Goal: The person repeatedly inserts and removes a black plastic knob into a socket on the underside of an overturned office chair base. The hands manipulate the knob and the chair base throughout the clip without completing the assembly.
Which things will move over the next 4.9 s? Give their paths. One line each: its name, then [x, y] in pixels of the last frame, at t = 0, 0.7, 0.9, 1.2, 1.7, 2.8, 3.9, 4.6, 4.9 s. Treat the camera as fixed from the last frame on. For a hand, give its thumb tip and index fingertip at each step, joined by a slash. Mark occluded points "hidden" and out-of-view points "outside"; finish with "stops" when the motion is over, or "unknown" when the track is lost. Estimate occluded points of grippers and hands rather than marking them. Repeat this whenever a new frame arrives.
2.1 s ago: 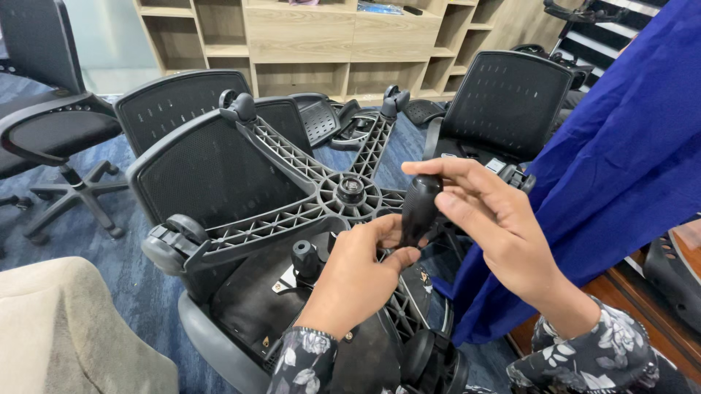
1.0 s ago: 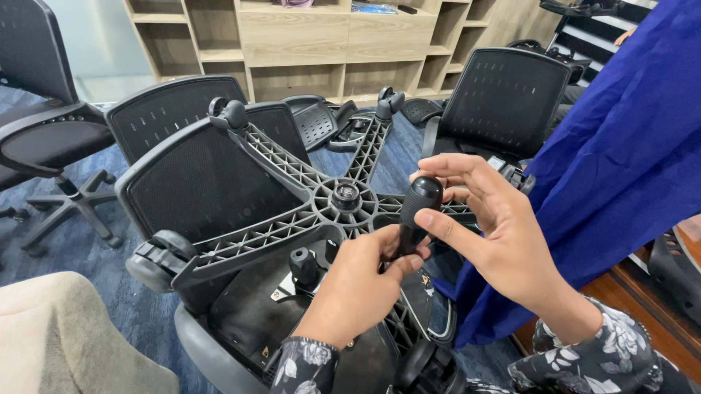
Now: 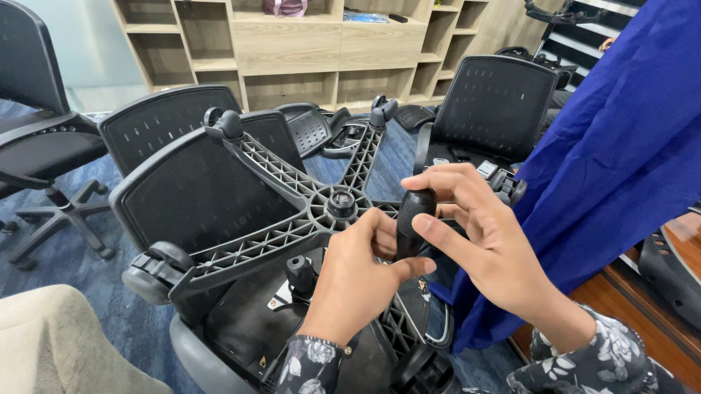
black-handled screwdriver: [414, 223] [417, 223] [412, 216] [413, 220] [413, 218] [417, 230] [427, 227] [435, 233] [424, 229]
left hand: [430, 268]/[393, 248] [425, 270]/[403, 247] [399, 256]/[404, 229] [409, 265]/[401, 238] [400, 261]/[407, 235] [419, 283]/[406, 254] [419, 275]/[410, 246] [432, 280]/[412, 254] [423, 281]/[403, 250]
right hand: [423, 222]/[410, 187] [419, 217]/[416, 184] [433, 209]/[409, 176] [417, 226]/[413, 181] [432, 209]/[413, 175] [425, 228]/[417, 197] [437, 222]/[450, 186] [435, 221]/[438, 196] [440, 223]/[422, 195]

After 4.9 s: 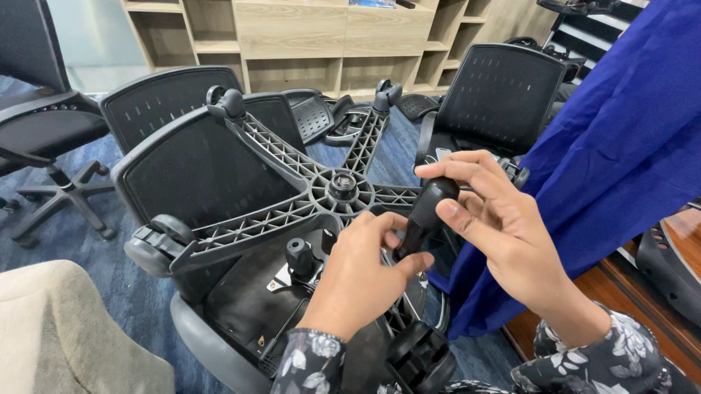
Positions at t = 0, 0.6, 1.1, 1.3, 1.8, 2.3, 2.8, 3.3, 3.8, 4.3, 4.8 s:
left hand: [424, 266]/[405, 235] [427, 256]/[410, 230] [426, 248]/[425, 216] [418, 253]/[416, 226] [424, 245]/[428, 213] [427, 255]/[422, 213] [422, 262]/[402, 238] [425, 259]/[405, 238] [422, 258]/[417, 233] [415, 261]/[420, 207] [428, 259]/[400, 242]
right hand: [444, 206]/[426, 179] [446, 199]/[441, 167] [451, 199]/[433, 174] [448, 202]/[432, 172] [449, 191]/[433, 172] [445, 202]/[435, 182] [445, 204]/[428, 179] [435, 209]/[430, 182] [439, 207]/[437, 187] [455, 210]/[425, 183] [438, 210]/[425, 180]

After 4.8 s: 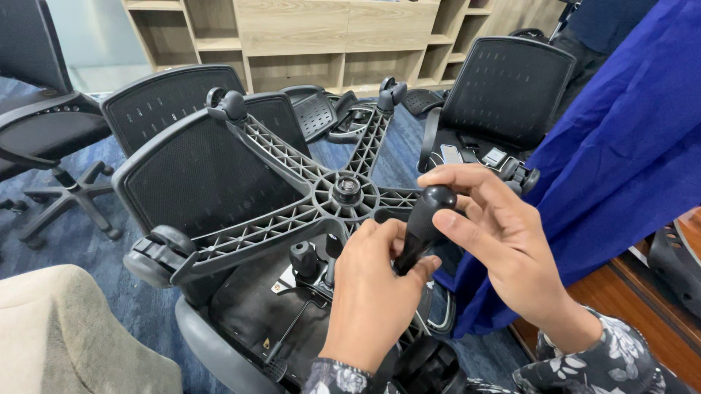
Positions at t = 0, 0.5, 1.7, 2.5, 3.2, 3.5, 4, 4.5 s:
black-handled screwdriver: [425, 222] [438, 226] [414, 231] [416, 234] [410, 234] [413, 237] [418, 232] [411, 226]
left hand: [434, 265]/[406, 248] [433, 269]/[427, 240] [428, 269]/[403, 237] [417, 276]/[403, 248] [410, 276]/[396, 260] [421, 277]/[401, 258] [418, 269]/[413, 232] [423, 261]/[422, 215]
right hand: [445, 216]/[432, 185] [480, 221]/[435, 198] [429, 253]/[454, 198] [418, 238]/[431, 192] [410, 245]/[430, 193] [411, 255]/[425, 205] [421, 249]/[414, 194] [426, 234]/[415, 190]

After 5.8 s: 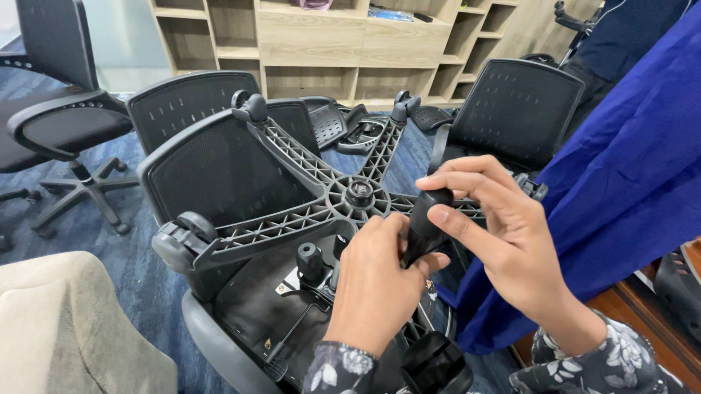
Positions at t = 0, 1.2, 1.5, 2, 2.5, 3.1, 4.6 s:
black-handled screwdriver: [427, 223] [428, 220] [439, 225] [437, 220] [436, 218] [430, 212] [447, 218]
left hand: [441, 262]/[406, 239] [421, 264]/[423, 226] [448, 267]/[417, 245] [429, 261]/[425, 231] [412, 266]/[424, 223] [422, 253]/[427, 213] [434, 262]/[433, 224]
right hand: [435, 217]/[424, 188] [431, 220]/[442, 181] [434, 224]/[443, 186] [441, 219]/[435, 185] [469, 211]/[441, 186] [454, 205]/[452, 171] [465, 208]/[449, 181]

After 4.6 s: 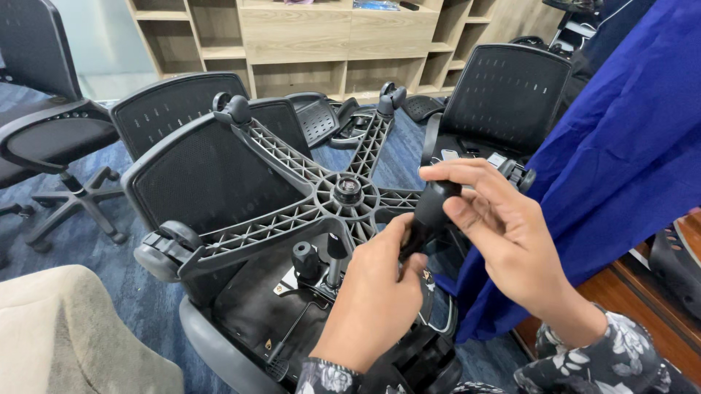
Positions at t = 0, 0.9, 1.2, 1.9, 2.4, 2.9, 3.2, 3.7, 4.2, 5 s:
black-handled screwdriver: [429, 214] [420, 222] [416, 218] [420, 217] [420, 220] [430, 228] [425, 232] [428, 230] [424, 233] [427, 243]
left hand: [420, 259]/[417, 221] [420, 254]/[421, 228] [431, 261]/[402, 245] [411, 259]/[406, 233] [428, 260]/[416, 202] [436, 269]/[427, 245] [440, 260]/[411, 245] [403, 271]/[410, 236] [418, 271]/[397, 248] [387, 142]/[371, 113]
right hand: [446, 204]/[428, 177] [436, 214]/[415, 186] [438, 212]/[421, 179] [433, 215]/[413, 180] [446, 205]/[421, 181] [444, 200]/[432, 196] [455, 205]/[419, 210] [469, 211]/[415, 203] [430, 215]/[400, 185] [438, 236]/[394, 181]

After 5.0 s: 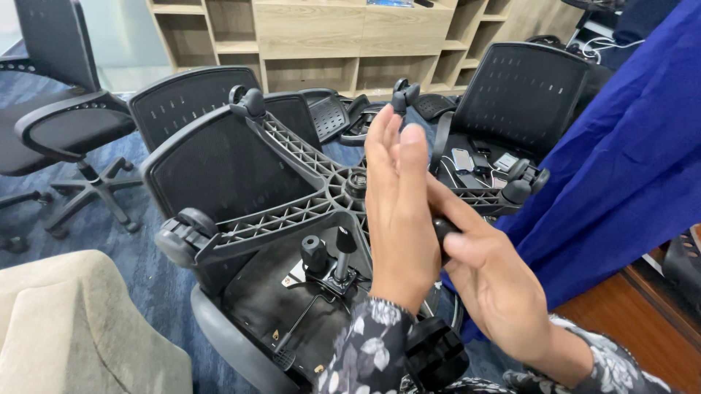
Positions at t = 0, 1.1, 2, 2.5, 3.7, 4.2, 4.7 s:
black-handled screwdriver: [442, 235] hidden [443, 201] [447, 205] [434, 207] [430, 214] [430, 206]
left hand: [406, 133]/[389, 105] [441, 185]/[423, 136] [473, 197]/[446, 186] [473, 202]/[441, 183] [412, 177]/[448, 212] [399, 175]/[455, 214] [423, 184]/[445, 202]
right hand: [454, 228]/[409, 173] [441, 128]/[396, 113] [442, 177]/[446, 162] [448, 187]/[461, 173] [434, 207]/[426, 168] [453, 184]/[432, 168] [450, 195]/[440, 164]

